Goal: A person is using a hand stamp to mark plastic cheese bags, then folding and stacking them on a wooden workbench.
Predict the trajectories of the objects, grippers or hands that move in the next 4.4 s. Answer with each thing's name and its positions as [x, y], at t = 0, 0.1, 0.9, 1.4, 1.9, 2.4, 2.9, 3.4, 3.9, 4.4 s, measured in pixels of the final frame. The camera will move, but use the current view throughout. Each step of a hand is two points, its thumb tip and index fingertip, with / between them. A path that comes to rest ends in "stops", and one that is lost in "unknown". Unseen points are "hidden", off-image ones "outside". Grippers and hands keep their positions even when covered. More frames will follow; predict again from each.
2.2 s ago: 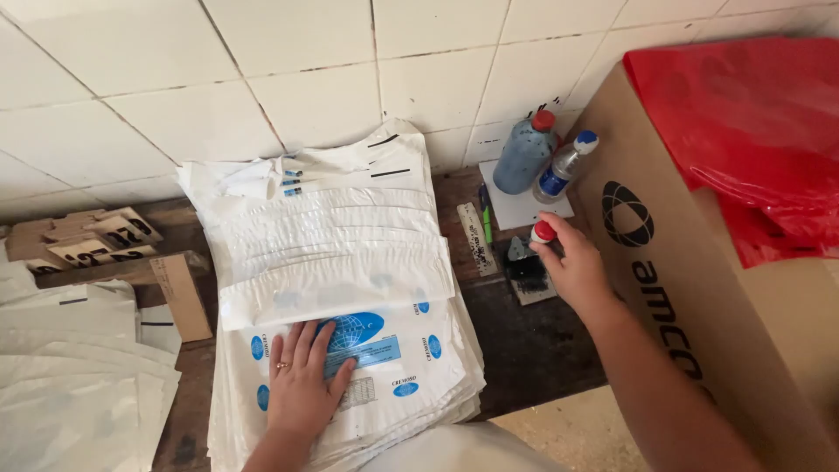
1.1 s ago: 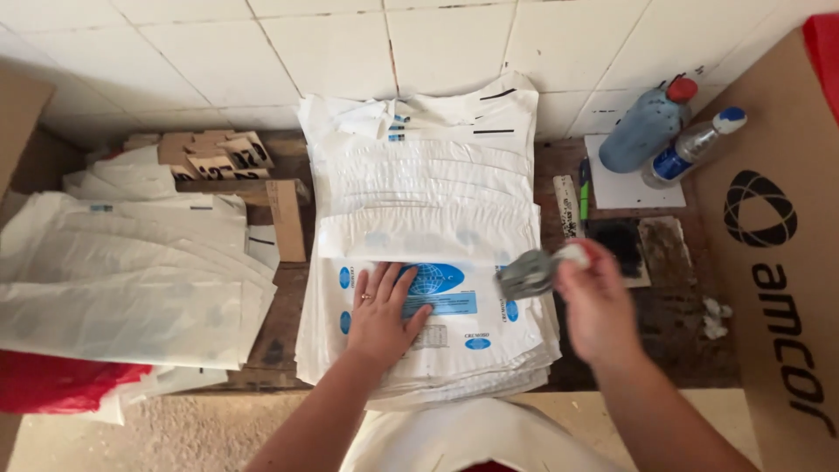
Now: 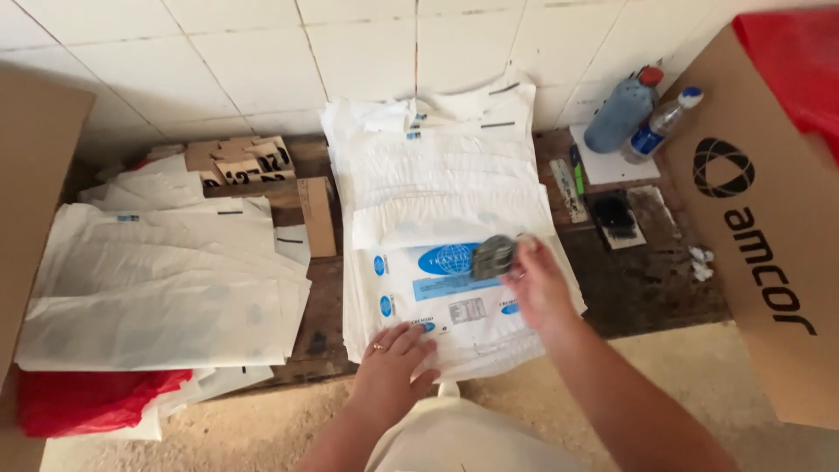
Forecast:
hand stamp with red and white handle: [505, 254] [524, 251] [504, 279] [503, 281] [557, 248] [595, 253] [594, 264] [531, 266] [499, 247] [520, 246]
bunch of white cheese bags with blue logos: [452, 265] [452, 265] [452, 265] [452, 265] [452, 265] [452, 265] [455, 267] [461, 246] [461, 228] [458, 231]
left hand: [435, 373]/[432, 345] [435, 371]/[432, 345] [489, 357]/[498, 322] [489, 357]/[497, 322] [486, 343]/[489, 324] [467, 337]/[467, 330] [444, 312]/[437, 308] [446, 271]/[454, 245] [441, 229]/[462, 194] [441, 257]/[468, 238]
right hand: [523, 245]/[520, 240] [546, 241]/[544, 237] [506, 291]/[506, 260] [502, 294]/[504, 263] [573, 252]/[588, 221] [618, 256]/[636, 231] [613, 265]/[635, 230] [532, 276]/[547, 241] [498, 255]/[504, 223] [537, 235]/[542, 212]

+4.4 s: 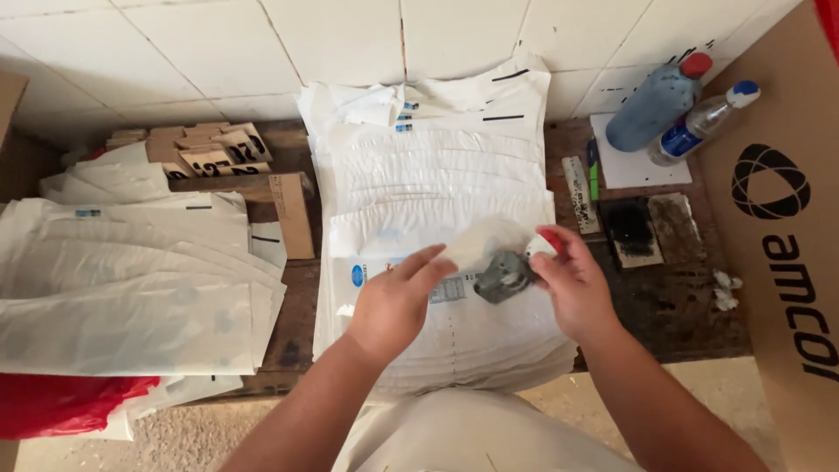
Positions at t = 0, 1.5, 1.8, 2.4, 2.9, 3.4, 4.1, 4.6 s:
hand stamp with red and white handle: [515, 267] [488, 279] [521, 249] [588, 283] [561, 291] [564, 302] [652, 242] [653, 207]
bunch of white cheese bags with blue logos: [446, 246] [450, 245] [443, 255] [453, 261] [456, 252] [450, 254] [454, 220] [439, 231]
left hand: [420, 281]/[452, 264] [438, 276]/[430, 265] [433, 336]/[444, 318] [433, 309]/[430, 306] [435, 290]/[431, 284] [433, 305]/[428, 296] [410, 205]/[427, 178] [386, 334]/[399, 317]
right hand: [535, 258]/[545, 230] [485, 291]/[488, 260] [525, 262]/[542, 225] [612, 286]/[632, 252] [574, 301]/[594, 259] [579, 306]/[592, 268] [663, 258]/[696, 222] [662, 210]/[675, 179]

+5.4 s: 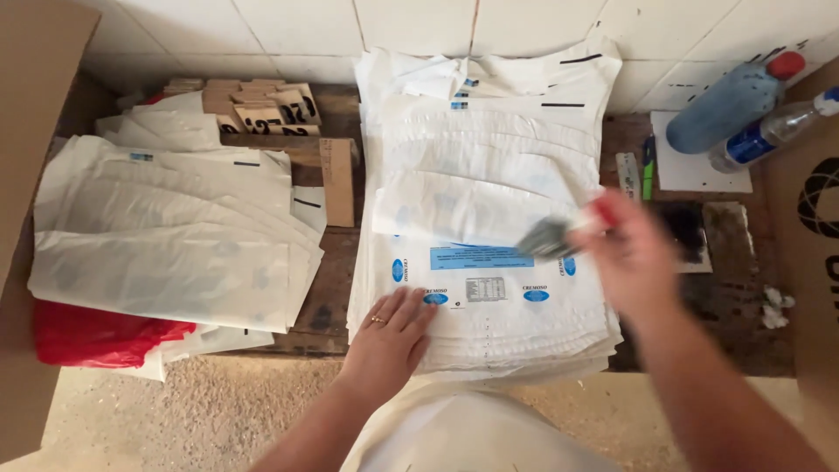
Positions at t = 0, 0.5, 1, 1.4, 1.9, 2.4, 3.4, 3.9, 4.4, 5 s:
hand stamp with red and white handle: [566, 229] [450, 263] [523, 239] [563, 255] [560, 266] [569, 283] [479, 303] [458, 268] [517, 267] [519, 310]
bunch of white cheese bags with blue logos: [482, 269] [482, 269] [482, 269] [482, 269] [482, 269] [476, 267] [471, 251] [469, 257] [474, 259] [468, 266]
left hand: [426, 336]/[433, 306] [414, 338]/[420, 312] [406, 324]/[411, 302] outside/[388, 432] [390, 314]/[405, 292] [362, 310]/[400, 288] [388, 245]/[382, 243] [386, 323]/[402, 308] [399, 310]/[403, 292] [398, 284]/[399, 285]
right hand: [572, 237]/[598, 195] [446, 275]/[451, 245] [535, 247]/[565, 207] [579, 261]/[608, 229] [581, 274]/[605, 236] [591, 290]/[617, 253] [482, 323]/[493, 283] [465, 282]/[477, 244] [529, 269]/[552, 234] [539, 319]/[551, 282]

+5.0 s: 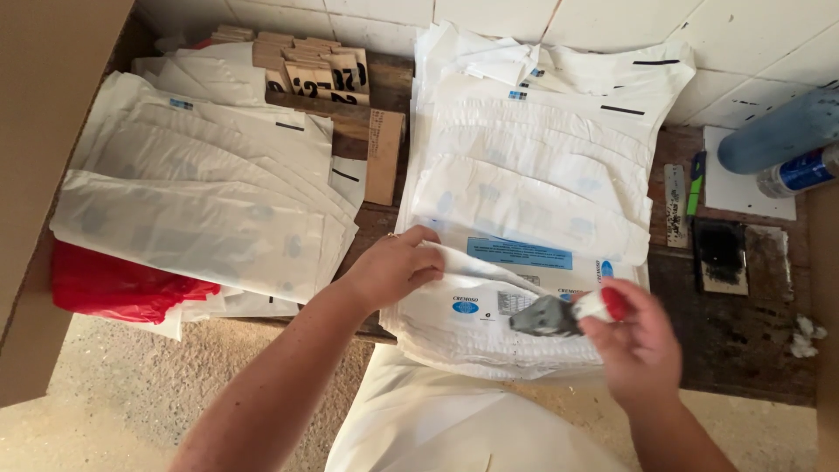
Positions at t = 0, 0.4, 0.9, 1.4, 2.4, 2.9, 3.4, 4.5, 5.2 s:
hand stamp with red and white handle: [566, 313] [489, 286] [540, 272] [493, 302] [512, 326] [519, 278] [542, 323] [732, 314] [529, 341]
bunch of white cheese bags with blue logos: [514, 262] [529, 254] [516, 257] [529, 257] [535, 262] [530, 262] [546, 274] [562, 283] [633, 295]
left hand: [435, 272]/[436, 273] [439, 263]/[441, 261] [428, 305]/[434, 292] [442, 261]/[442, 258] [446, 261]/[445, 261] [424, 335]/[441, 309] [442, 272]/[444, 270] [430, 327]/[437, 313] [453, 285]/[449, 289]
right hand: [587, 325]/[605, 288] [482, 300]/[493, 269] [563, 271]/[577, 245] [492, 318]/[503, 284] [510, 342]/[527, 305] [523, 290]/[540, 251] [543, 338]/[570, 297] [767, 316]/[779, 303] [544, 357]/[549, 334]

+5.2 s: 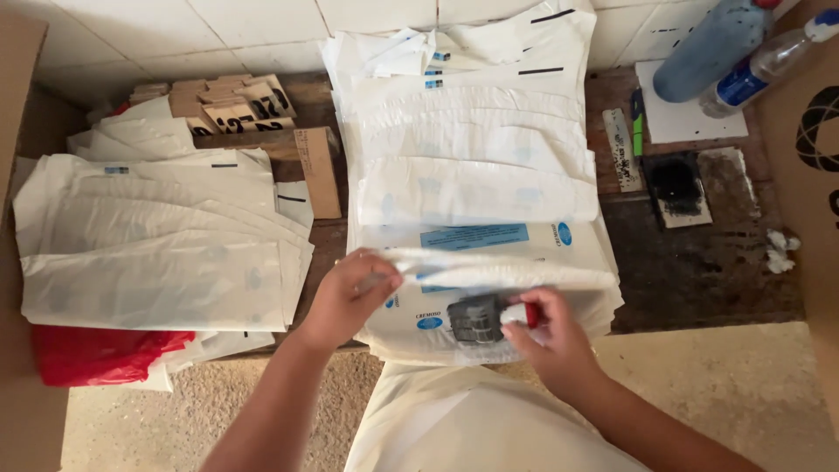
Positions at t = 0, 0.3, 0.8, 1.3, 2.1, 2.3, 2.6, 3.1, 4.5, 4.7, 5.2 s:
hand stamp with red and white handle: [490, 317] [514, 326] stops
bunch of white cheese bags with blue logos: [477, 191] [477, 191] [476, 193] [483, 196] [479, 186] [461, 198] [475, 231] [475, 240] [473, 241] [472, 239] [447, 209]
bunch of white cheese bags with blue logos: [482, 260] [479, 256] [457, 261] stops
left hand: [398, 280]/[396, 285] [395, 307]/[379, 311] [447, 229]/[433, 161] [443, 224]/[446, 151] [440, 277]/[439, 275] [439, 265]/[451, 256] [435, 270]/[465, 253] [436, 284]/[441, 279] [430, 285]/[431, 283] [429, 270]/[431, 270] [397, 221]/[357, 155]
right hand: [509, 329]/[512, 305] [576, 220]/[588, 194] [520, 222]/[537, 187] [530, 238]/[531, 232] [547, 168]/[544, 163] [557, 237]/[557, 230] [571, 282]/[561, 283] [577, 298]/[572, 304] [549, 190]/[555, 169] [530, 201]/[532, 177] [496, 218]/[482, 206]

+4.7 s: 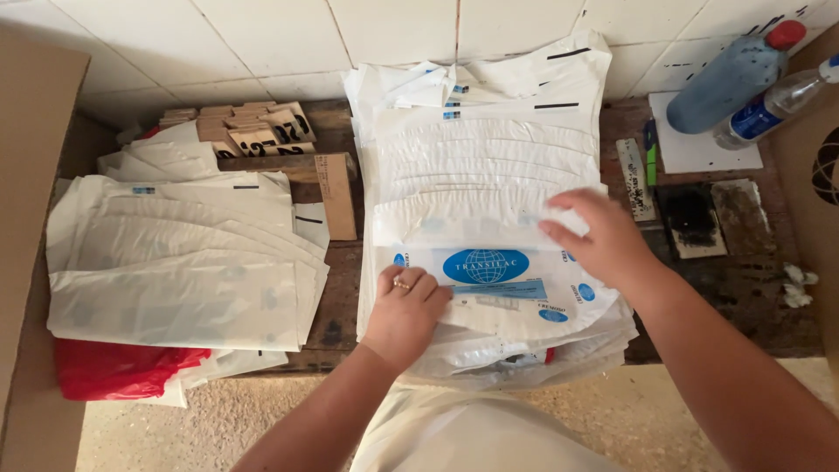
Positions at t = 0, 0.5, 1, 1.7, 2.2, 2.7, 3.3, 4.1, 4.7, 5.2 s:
bunch of white cheese bags with blue logos: [485, 266] [460, 237] [471, 245] [513, 184] [289, 324] [213, 306] [176, 321] [199, 274] [209, 281] [209, 281]
bunch of white cheese bags with blue logos: [470, 288] [470, 288] [470, 288] [470, 288] [470, 288] [470, 288] [470, 288] [470, 288] [495, 285] [490, 194]
left hand: [442, 296]/[444, 295] [411, 247]/[375, 184] [406, 242]/[410, 231] [398, 251]/[344, 177] [147, 224]/[111, 216] [116, 314]/[122, 305] [119, 360]/[131, 337] [265, 312]/[229, 278] [395, 363]/[384, 309] [416, 381]/[401, 345]
right hand: [544, 231]/[545, 208] [509, 247]/[495, 234] [534, 234]/[500, 228] [675, 43]/[626, 7] [385, 319]/[376, 289] [243, 329]/[230, 321] [234, 373]/[219, 371] [231, 231]/[218, 195] [569, 365]/[538, 319] [554, 177]/[559, 168]

